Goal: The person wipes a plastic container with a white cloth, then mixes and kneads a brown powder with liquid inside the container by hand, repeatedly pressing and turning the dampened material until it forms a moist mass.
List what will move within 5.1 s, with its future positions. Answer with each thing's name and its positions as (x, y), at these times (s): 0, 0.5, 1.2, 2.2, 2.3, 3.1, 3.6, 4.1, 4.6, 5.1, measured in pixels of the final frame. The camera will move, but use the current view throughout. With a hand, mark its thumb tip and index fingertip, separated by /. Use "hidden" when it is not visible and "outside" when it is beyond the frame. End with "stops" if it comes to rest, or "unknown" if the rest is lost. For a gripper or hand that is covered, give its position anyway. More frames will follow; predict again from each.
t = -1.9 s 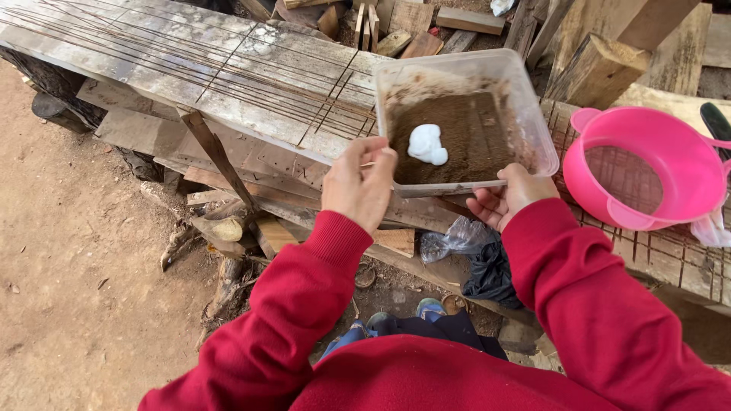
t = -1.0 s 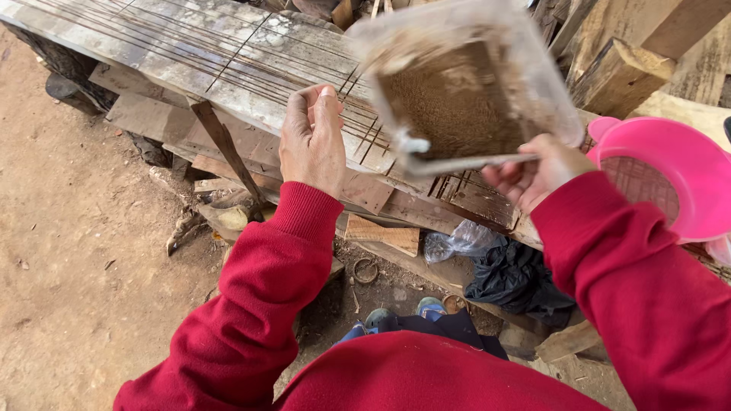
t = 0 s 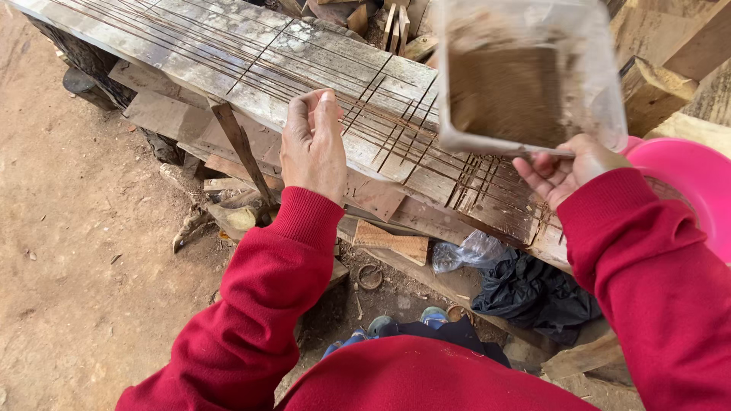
clear plastic container of brown powder: (527, 75) (458, 108) (500, 87) (506, 89) (462, 121) (470, 138) (460, 136) (482, 138) (493, 145) (494, 144)
soft lump of white paste: (482, 94) (465, 89) (448, 109) (494, 123) (468, 142) (421, 171) (421, 171) (421, 171) (437, 172) (450, 173)
left hand: (326, 96)/(331, 100) (330, 99)/(335, 100) (337, 97)/(343, 101) (353, 96)/(352, 97) (354, 98)/(353, 98) (395, 166)/(371, 147) (382, 148)/(377, 140) (400, 127)/(399, 113) (410, 127)/(410, 112) (412, 128)/(411, 115)
right hand: (547, 149)/(544, 150) (542, 157)/(539, 159) (536, 162)/(534, 161) (538, 165)/(533, 163) (538, 170)/(535, 169) (556, 196)/(539, 208) (464, 154)/(441, 108) (457, 183)/(455, 167) (428, 185)/(416, 170) (447, 192)/(437, 154)

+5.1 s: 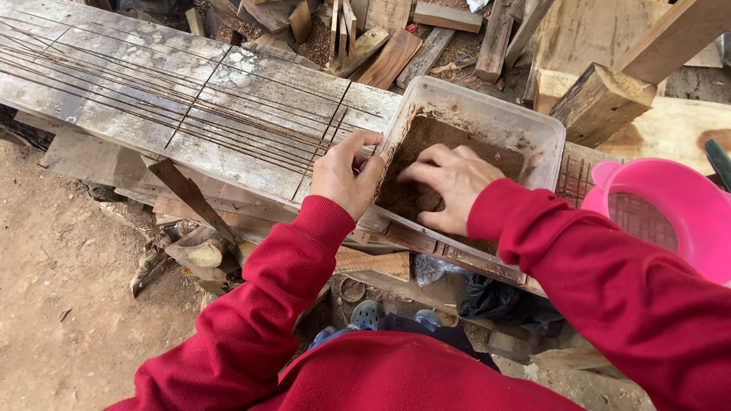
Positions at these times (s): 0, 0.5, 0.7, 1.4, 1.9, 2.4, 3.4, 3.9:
soft lump of white paste: (427, 196) (426, 174) (426, 174) (445, 157) (442, 156) (447, 167) (431, 179) (420, 200)
left hand: (382, 157)/(379, 141) (383, 155)/(378, 145) (383, 151)/(379, 147) (382, 153)/(385, 151) (377, 151)/(385, 154) (377, 150)/(386, 157) (374, 154)/(373, 171) (375, 154)/(373, 175)
right hand: (426, 216)/(410, 176) (448, 178)/(457, 141) (444, 219)/(471, 184) (429, 173)/(430, 155) (431, 166)/(443, 147) (453, 138)/(465, 144) (464, 161)/(440, 151) (429, 220)/(404, 185)

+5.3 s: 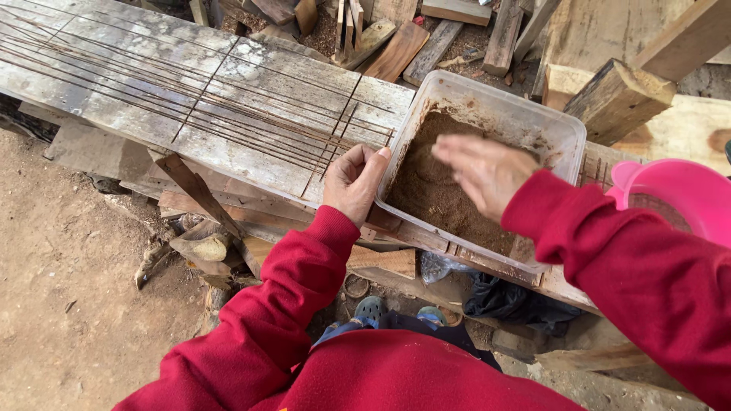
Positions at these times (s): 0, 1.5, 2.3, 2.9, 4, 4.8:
soft lump of white paste: (434, 167) (418, 189) (442, 170) (442, 173) (445, 169) (451, 187)
right hand: (461, 178)/(436, 153) (421, 200)/(426, 172) (494, 195)/(452, 168) (443, 157)/(434, 152) (489, 124)/(466, 118) (473, 194)/(439, 172)

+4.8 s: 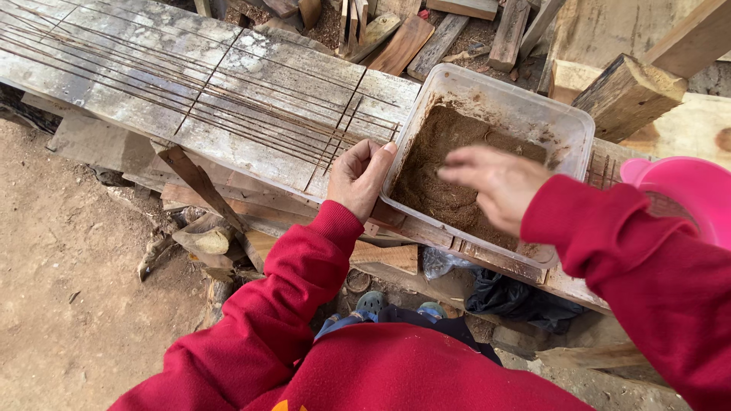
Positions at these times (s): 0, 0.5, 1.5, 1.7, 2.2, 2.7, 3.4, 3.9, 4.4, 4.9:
soft lump of white paste: (455, 183) (456, 181) (426, 179) (426, 180) (468, 158) (435, 189) (437, 193) (439, 190) (433, 193) (456, 177)
right hand: (477, 190)/(443, 168) (458, 208)/(467, 155) (474, 149)/(460, 136) (421, 164)/(425, 134) (460, 180)/(455, 161) (463, 225)/(486, 201) (483, 207)/(437, 189) (493, 191)/(432, 184) (445, 219)/(418, 182) (487, 165)/(473, 154)

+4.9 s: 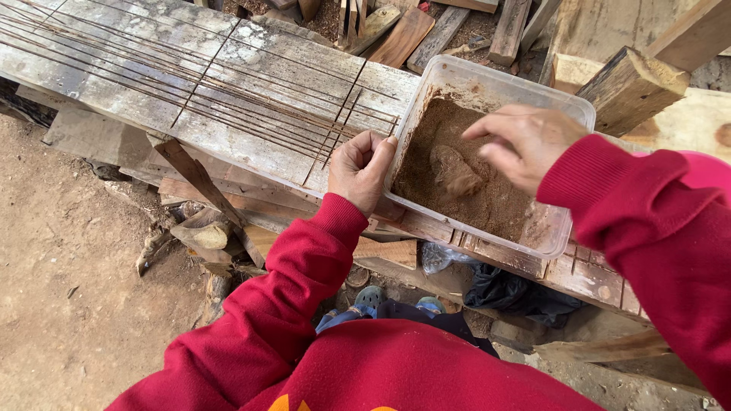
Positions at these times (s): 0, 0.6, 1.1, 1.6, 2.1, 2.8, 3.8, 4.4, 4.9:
soft lump of white paste: (456, 171) (453, 179) (456, 181) (455, 183) (451, 185) (461, 169) (430, 183) (430, 183) (435, 193)
right hand: (487, 160)/(473, 148) (471, 216)/(477, 165) (472, 171)/(471, 157) (485, 190)/(447, 169) (451, 182)/(424, 139) (507, 185)/(468, 164) (487, 148)/(470, 135) (447, 124)/(452, 112) (446, 211)/(412, 193)

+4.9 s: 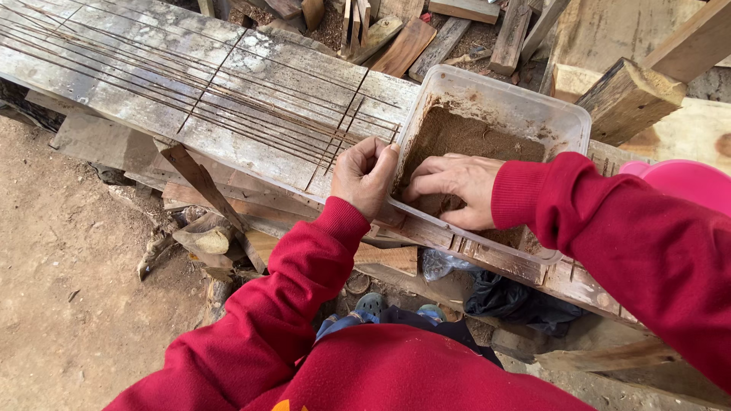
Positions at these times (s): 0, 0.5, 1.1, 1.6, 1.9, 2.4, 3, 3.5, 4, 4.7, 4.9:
soft lump of white paste: (435, 199) (446, 170) (444, 180) (436, 175) (436, 175) (436, 175) (442, 182) (435, 178) (448, 185) stops
right hand: (447, 218)/(412, 199) (459, 169)/(442, 146) (479, 183)/(427, 164) (488, 214)/(463, 203) (488, 233)/(446, 220) (463, 181)/(460, 178) (470, 194)/(429, 169) (451, 163)/(426, 139) (473, 184)/(462, 172) (498, 193)/(469, 178) (478, 175)/(485, 147)

